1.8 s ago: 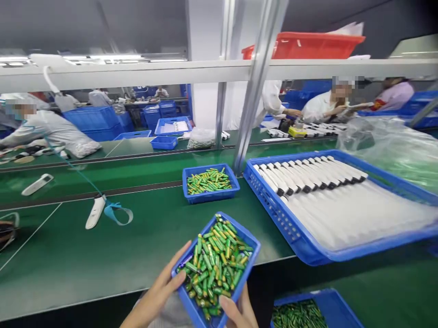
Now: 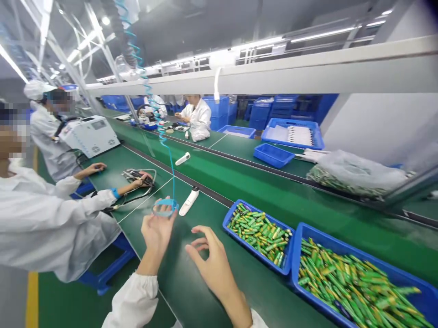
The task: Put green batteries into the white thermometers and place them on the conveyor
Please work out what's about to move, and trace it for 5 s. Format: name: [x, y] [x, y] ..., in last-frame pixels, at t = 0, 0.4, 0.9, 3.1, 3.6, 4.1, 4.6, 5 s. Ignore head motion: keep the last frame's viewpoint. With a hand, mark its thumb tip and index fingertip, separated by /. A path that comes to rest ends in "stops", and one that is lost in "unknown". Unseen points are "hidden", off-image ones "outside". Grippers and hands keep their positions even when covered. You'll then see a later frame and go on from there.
white thermometer with black tip: [182, 159] [182, 159] [182, 159] hidden hidden [263, 201] [311, 219] [310, 220]
left hand: [161, 212]/[163, 205] [172, 252]/[178, 248] outside/[258, 297] unknown
right hand: [190, 248]/[191, 236] [185, 251]/[189, 242] outside/[229, 324] unknown

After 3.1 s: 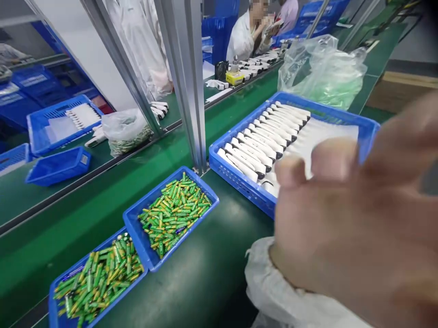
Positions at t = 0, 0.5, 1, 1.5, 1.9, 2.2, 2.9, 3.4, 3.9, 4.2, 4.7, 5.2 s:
white thermometer with black tip: hidden hidden [50, 296] [123, 223] [127, 221] [127, 221] [126, 220] stops

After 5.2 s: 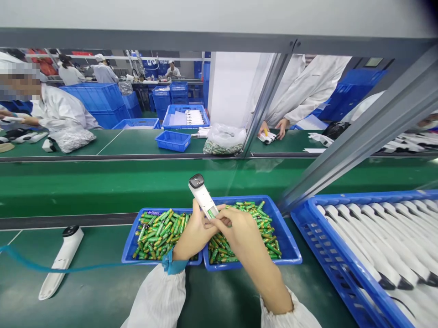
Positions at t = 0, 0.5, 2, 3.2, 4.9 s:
white thermometer with black tip: [204, 199] [202, 197] [204, 207] [163, 179] [206, 185]
white thermometer with black tip: [62, 262] [62, 262] [62, 262] [62, 262] [192, 201]
pair of green batteries: [212, 213] [209, 212] [212, 229] hidden [207, 193]
left hand: [227, 224]/[211, 201] [220, 214]/[207, 192] [222, 215]/[204, 189] [167, 179]/[165, 179] [200, 199]/[193, 191]
right hand: [212, 219]/[210, 224] [253, 213]/[250, 210] [220, 223]/[219, 222] [234, 223]/[233, 226] [237, 211]/[234, 204]

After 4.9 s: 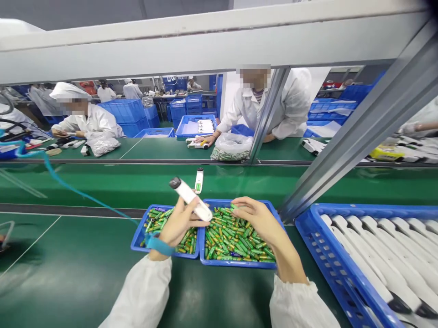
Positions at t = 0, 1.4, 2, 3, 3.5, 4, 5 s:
white thermometer with black tip: [192, 199] [210, 206] [216, 201] [213, 205] [215, 206] [216, 203] [197, 181]
pair of green batteries: hidden hidden [222, 214] [220, 222] [224, 223] [223, 219] [196, 187]
left hand: [198, 198]/[195, 191] [236, 229]/[217, 194] [237, 231]/[220, 194] [231, 212]/[220, 199] [231, 215]/[221, 196] [229, 214]/[220, 194] [200, 182]/[199, 183]

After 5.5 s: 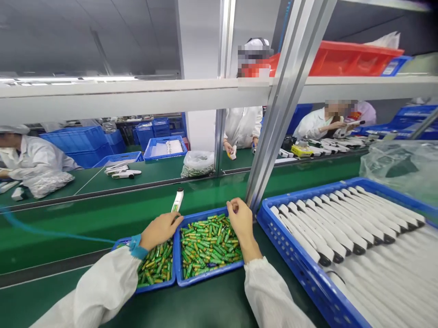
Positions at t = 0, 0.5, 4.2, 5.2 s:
left hand: [182, 216]/[179, 219] [181, 219]/[182, 221] [128, 245]/[115, 271] [162, 246]/[163, 241]
right hand: [229, 202]/[228, 208] [215, 210]/[219, 212] [222, 218]/[242, 240] [187, 205]/[188, 206]

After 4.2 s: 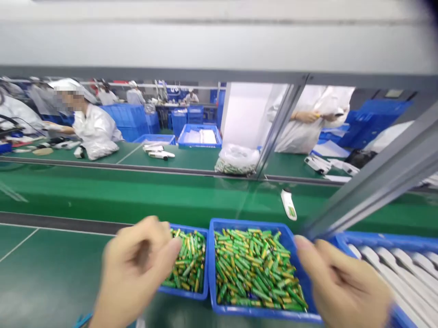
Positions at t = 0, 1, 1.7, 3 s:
left hand: [170, 246]/[150, 273] [193, 245]/[195, 239] [200, 251]/[201, 241] [204, 232]/[203, 243]
right hand: [301, 249]/[336, 298] [227, 206]/[226, 206] [225, 253]/[220, 243] [224, 243]/[228, 248]

